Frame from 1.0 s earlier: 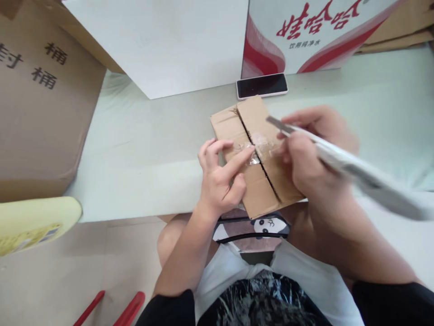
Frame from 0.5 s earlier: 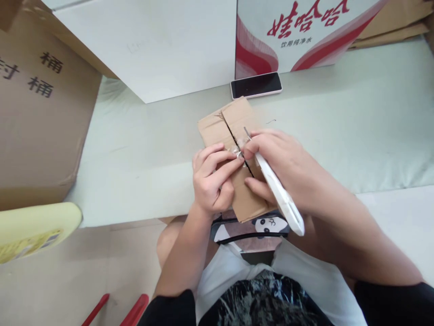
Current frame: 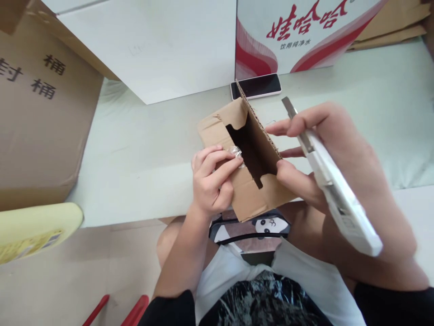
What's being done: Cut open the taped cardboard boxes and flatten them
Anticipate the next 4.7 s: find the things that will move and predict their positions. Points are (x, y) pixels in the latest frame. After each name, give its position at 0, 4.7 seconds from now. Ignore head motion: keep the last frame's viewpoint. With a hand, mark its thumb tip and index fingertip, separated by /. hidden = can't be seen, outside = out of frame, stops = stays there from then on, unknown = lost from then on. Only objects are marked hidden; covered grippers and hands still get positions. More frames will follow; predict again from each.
small brown cardboard box: (245, 158) (209, 164)
left hand: (227, 177)/(245, 160) (127, 147)/(149, 148)

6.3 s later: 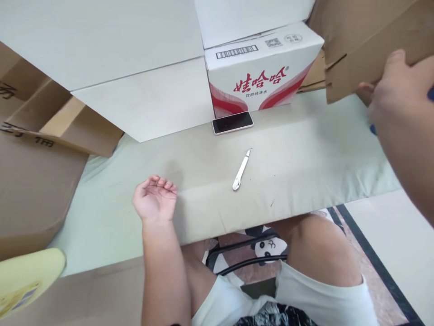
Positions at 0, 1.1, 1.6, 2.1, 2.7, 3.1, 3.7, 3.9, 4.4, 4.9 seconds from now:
small brown cardboard box: (71, 120) (71, 120) (74, 127) (181, 266) (210, 237) (201, 245) (184, 245) (186, 237) (181, 230) (178, 233)
left hand: (150, 178)/(153, 181) (75, 229)/(72, 235) (58, 242)/(65, 245) (48, 235)/(78, 205) (166, 208)/(152, 175) (166, 212)/(162, 172) (126, 215)/(123, 189) (122, 213)/(117, 192) (130, 215)/(121, 191) (131, 210)/(119, 191)
right hand: (393, 63)/(400, 39) (104, 159)/(92, 157) (62, 165)/(51, 163) (194, 281)/(178, 264) (222, 253)/(226, 234) (204, 268)/(211, 250) (209, 245)/(216, 233) (221, 273)/(218, 220) (206, 251)/(204, 231) (194, 269)/(191, 240)

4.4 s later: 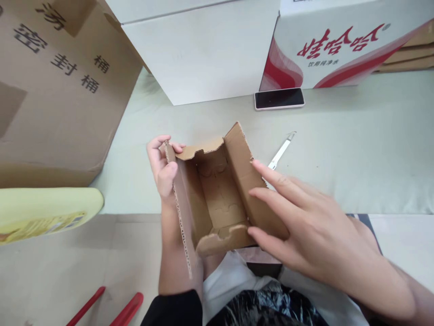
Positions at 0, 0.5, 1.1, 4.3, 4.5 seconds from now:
small brown cardboard box: (217, 195) (217, 196) (211, 198) (253, 166) (245, 167)
left hand: (177, 166)/(165, 142) (180, 160)/(166, 141) (163, 151)/(174, 149) unknown
right hand: (255, 219)/(252, 200) (245, 232)/(243, 204) (225, 246)/(222, 209) (268, 162)/(257, 147) (258, 171)/(247, 149)

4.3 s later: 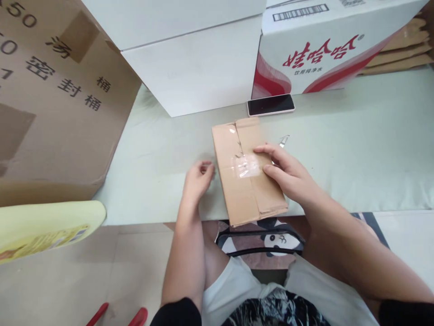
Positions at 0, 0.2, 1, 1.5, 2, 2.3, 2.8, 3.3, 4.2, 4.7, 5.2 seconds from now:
white utility knife: (282, 144) (282, 144) (275, 167) (322, 140) (319, 188) (309, 189) (303, 190) (298, 190) (303, 197) (309, 201) (312, 202)
small brown cardboard box: (248, 172) (239, 174) (238, 175) (238, 173) (246, 175) (243, 174) stops
right hand: (261, 167)/(251, 153) (253, 176)/(242, 155) (272, 162)/(273, 161) (296, 132)/(294, 119) (264, 167)/(260, 164) (258, 169)/(254, 168) (255, 170)/(252, 167) (253, 171)/(249, 169) (257, 175)/(253, 174) (261, 178)/(256, 177) (259, 179)/(257, 172)

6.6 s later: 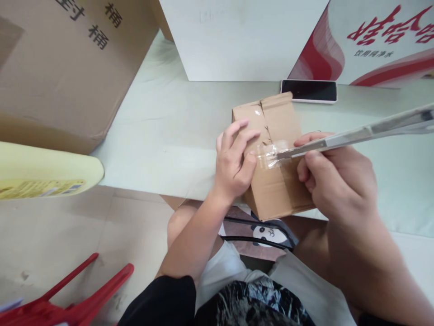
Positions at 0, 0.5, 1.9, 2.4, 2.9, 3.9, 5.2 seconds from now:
white utility knife: (371, 135) (370, 123) (369, 127) (371, 129) (361, 193) (341, 196) (321, 193)
left hand: (255, 152)/(259, 135) (256, 152)/(259, 135) (255, 152)/(260, 134) (256, 153)/(259, 134) (265, 160)/(251, 126) (259, 155)/(256, 136) (259, 147)/(263, 138)

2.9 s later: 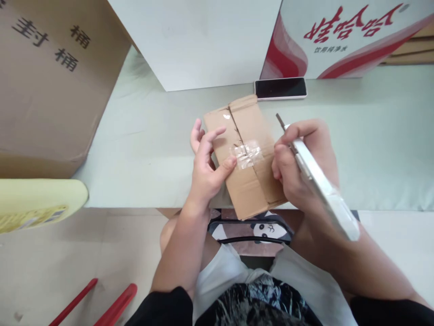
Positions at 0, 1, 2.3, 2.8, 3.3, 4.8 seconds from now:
white utility knife: (322, 184) (305, 189) (289, 188) (348, 196) (296, 148) hidden
small brown cardboard box: (245, 158) (246, 157) (246, 156) (257, 154) (220, 150) (237, 132)
left hand: (239, 163)/(223, 131) (233, 159)/(231, 139) (231, 151)/(237, 141) (248, 174)/(255, 157) (187, 161)/(177, 160) (176, 142)/(177, 142)
right hand: (271, 147)/(277, 146) (265, 152)/(274, 152) (268, 180)/(271, 157) (293, 171)/(309, 147) (285, 144)/(293, 129) (289, 163)/(263, 140)

